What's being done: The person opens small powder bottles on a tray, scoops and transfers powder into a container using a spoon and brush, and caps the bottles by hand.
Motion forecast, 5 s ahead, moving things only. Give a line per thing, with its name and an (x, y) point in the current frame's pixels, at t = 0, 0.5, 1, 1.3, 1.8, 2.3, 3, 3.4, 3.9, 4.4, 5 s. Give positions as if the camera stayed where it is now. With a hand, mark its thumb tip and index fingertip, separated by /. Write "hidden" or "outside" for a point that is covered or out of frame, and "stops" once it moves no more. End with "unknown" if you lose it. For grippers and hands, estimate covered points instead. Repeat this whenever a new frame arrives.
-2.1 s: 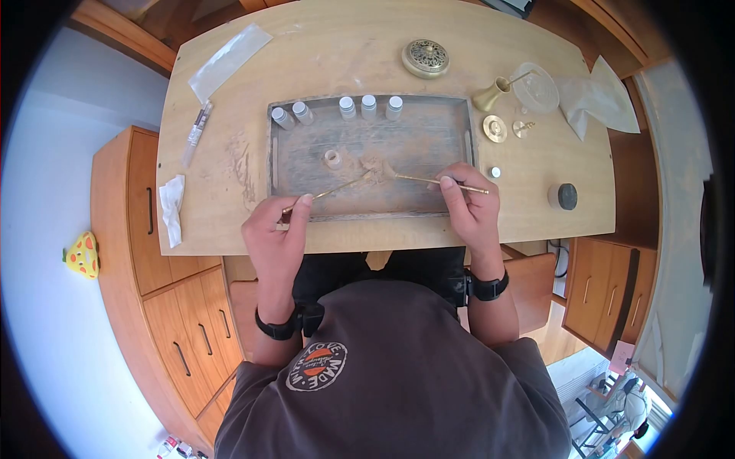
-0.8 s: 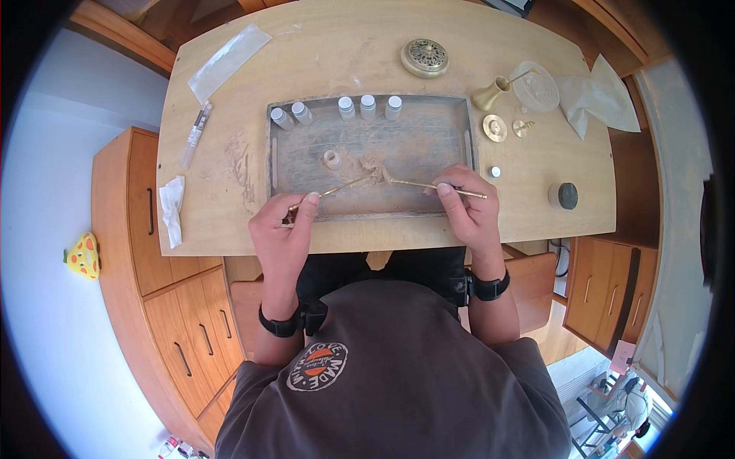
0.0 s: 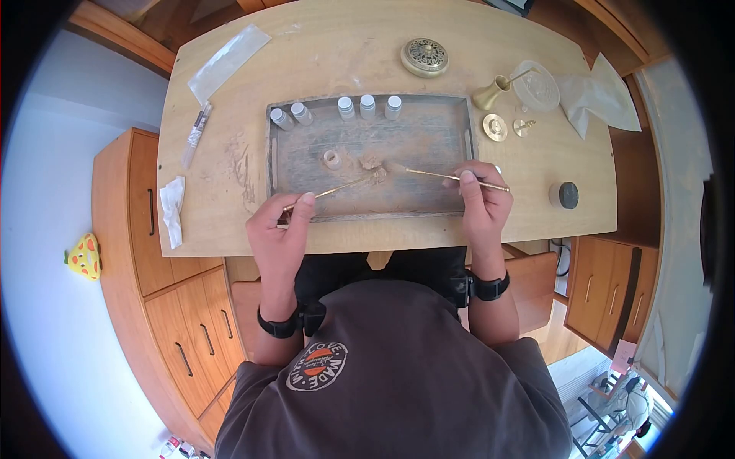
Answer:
long brass spoon: (330, 192) (307, 193) (273, 182) (276, 182) (276, 182) (278, 182) (302, 195) (314, 202) (330, 197) stops
brass-handled brush: (450, 177) (447, 178) (446, 178) (446, 178) (446, 178) (445, 178) (455, 182) (444, 185) (433, 190) (435, 192) (442, 186)
left hand: (308, 197)/(306, 201) (273, 200)/(277, 204) (242, 194)/(246, 199) (246, 192)/(249, 194) (246, 193)/(248, 194) (249, 195)/(250, 196) (278, 205)/(273, 206) (292, 208)/(286, 212) (310, 202)/(304, 207) stops

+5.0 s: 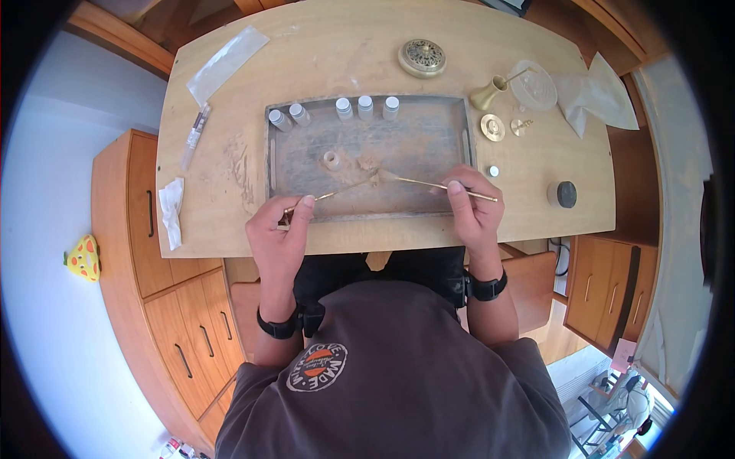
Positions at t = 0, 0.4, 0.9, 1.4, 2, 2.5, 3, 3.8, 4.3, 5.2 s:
long brass spoon: (330, 195) (312, 192) (276, 181) (279, 182) (288, 193) (296, 206) (302, 204) (269, 207) (280, 205) (286, 201)
brass-handled brush: (440, 186) (449, 180) (449, 180) (449, 180) (453, 179) (451, 184) (451, 184) (451, 174) (437, 182) (437, 185)
left hand: (307, 199)/(304, 204) (281, 200)/(284, 204) (243, 196)/(248, 196) (250, 198)/(250, 200) (255, 208)/(254, 208) (267, 216)/(264, 217) (277, 211)/(273, 214) (242, 219)/(242, 223) (259, 228)/(254, 230) (301, 204)/(282, 182)
right hand: (450, 181)/(444, 189) (464, 175)/(454, 178) (464, 174)/(453, 179) (463, 174)/(453, 180) (471, 175)/(460, 178) (467, 176)/(458, 182) (466, 175)/(456, 182) (460, 175)/(456, 176) (454, 205)/(452, 196) (489, 203)/(489, 192)

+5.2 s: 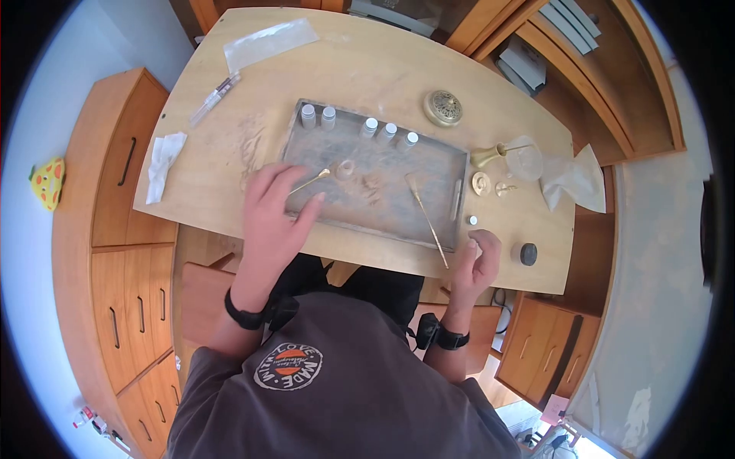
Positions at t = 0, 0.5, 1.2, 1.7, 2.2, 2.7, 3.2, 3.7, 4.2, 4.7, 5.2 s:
small clear powder bottle: (346, 169) (344, 170) (345, 180) (355, 182) (357, 186) (358, 186) (358, 189) (361, 188) (356, 187) (354, 182) (353, 122)
small silver bottle cap: (472, 219) (472, 219) (480, 208) (367, 180) (369, 183) (370, 184) (370, 187) (371, 187) (368, 184) (363, 180) (364, 115)
left hand: (314, 198)/(306, 172) (340, 183)/(342, 162) (340, 190)/(346, 174) (348, 194)/(354, 173) (354, 198)/(356, 178) (353, 197)/(357, 177) (353, 199)/(357, 180) (352, 199)/(357, 179) (347, 198)/(354, 177) (347, 195)/(353, 174) (329, 178)/(320, 159)
right hand: (468, 244)/(471, 235) (478, 229)/(486, 215) (475, 212)/(481, 203) (373, 188)/(372, 172) (374, 189)/(374, 174) (370, 194)/(372, 176) (371, 194)/(382, 190) (366, 186)/(378, 182) (364, 184)/(378, 183) (361, 189)/(370, 176) (365, 123)/(370, 111)

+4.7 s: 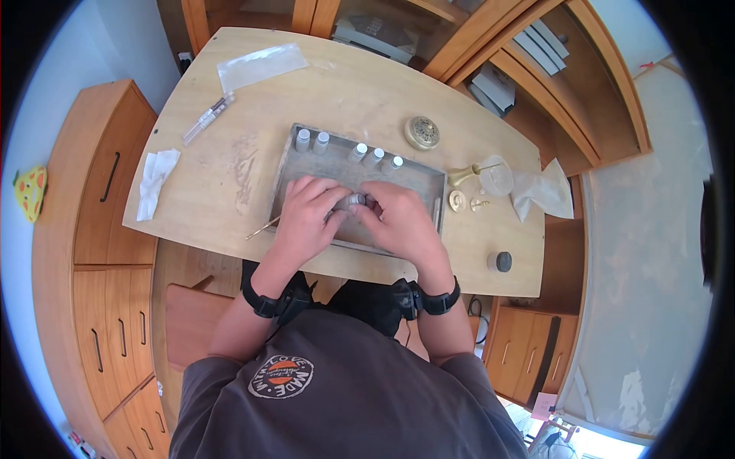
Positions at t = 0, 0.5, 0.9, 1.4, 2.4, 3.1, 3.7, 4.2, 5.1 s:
brass-handled brush: (420, 241) (420, 241) (420, 241) (420, 241) (420, 241) (420, 241) (420, 241) (420, 241) (382, 254)
small clear powder bottle: (349, 202) (350, 147) (340, 142) stops
small clear powder bottle: (358, 154) (359, 153) (359, 152) (359, 152) (340, 189) (343, 188) (340, 185) (317, 170) (303, 181)
small silver bottle cap: (358, 200) (359, 141) (351, 140) (342, 140) stops
small silver bottle cap: (362, 148) hidden hidden hidden (347, 184) (380, 175) (465, 232) stops
left hand: (341, 214)/(348, 195) (326, 198)/(319, 181) (325, 198)/(322, 182) (327, 198)/(324, 180) (339, 203)/(333, 189) (341, 202)/(335, 184) (342, 195)/(339, 177) (316, 183)/(311, 164) (304, 193)/(295, 175)
right hand: (357, 208)/(364, 196) (361, 148)/(365, 138) (345, 145)/(349, 139) (361, 158)/(369, 145) (352, 181)/(360, 161) (380, 186)/(377, 170) (455, 234)/(463, 230) (425, 266)/(440, 249) (390, 273)/(388, 259)

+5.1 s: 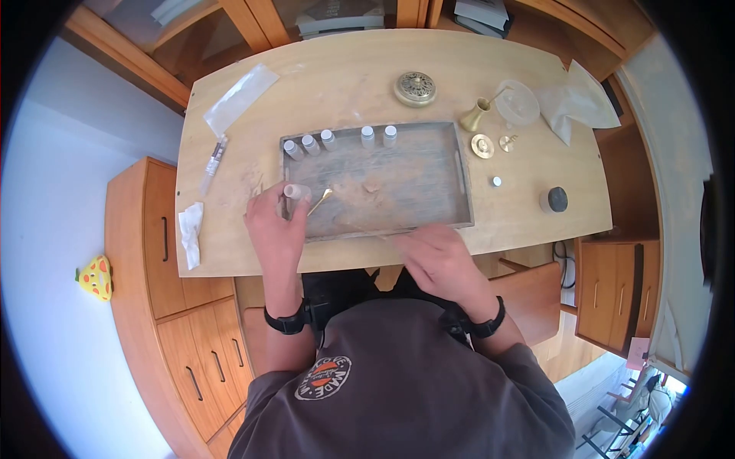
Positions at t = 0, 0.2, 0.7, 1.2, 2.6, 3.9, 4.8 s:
long brass spoon: (305, 217) (305, 217) (305, 217) hidden (299, 228) (310, 218) (325, 211)
brass-handled brush: (393, 236) (393, 228) (382, 208) (404, 219) (425, 174) (438, 173) (436, 174)
small clear powder bottle: (295, 192) (300, 193) (301, 194) (318, 186) (340, 181) stops
left hand: (304, 201)/(288, 188) (307, 203)/(292, 190) (309, 203)/(294, 190) (324, 198)/(312, 183) (281, 242)/(271, 243) (282, 226)/(280, 219) (299, 221)/(296, 217)
right hand: (407, 255)/(396, 242) (396, 237)/(388, 227) (389, 221)/(380, 211) (413, 228)/(408, 216) (434, 169)/(431, 169) (456, 167)/(446, 171) (456, 167)/(447, 170)

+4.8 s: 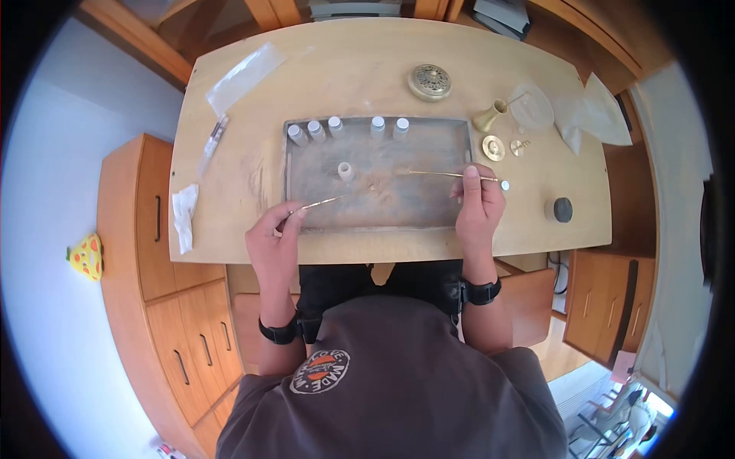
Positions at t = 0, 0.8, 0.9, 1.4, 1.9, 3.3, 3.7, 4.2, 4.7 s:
long brass spoon: (326, 201) (303, 199) (301, 198) (293, 194) (294, 191) (331, 201) (335, 201) (330, 204) (320, 201)
brass-handled brush: (448, 174) (445, 175) (444, 175) (445, 175) (445, 175) (444, 185) stops
left hand: (300, 212)/(296, 206) (267, 218)/(265, 211) (264, 217)/(262, 211) (256, 210)/(257, 202) (258, 206)/(258, 201) (306, 213)/(306, 204) (309, 213)/(309, 205) (304, 215)/(305, 205) (289, 214)/(288, 207)

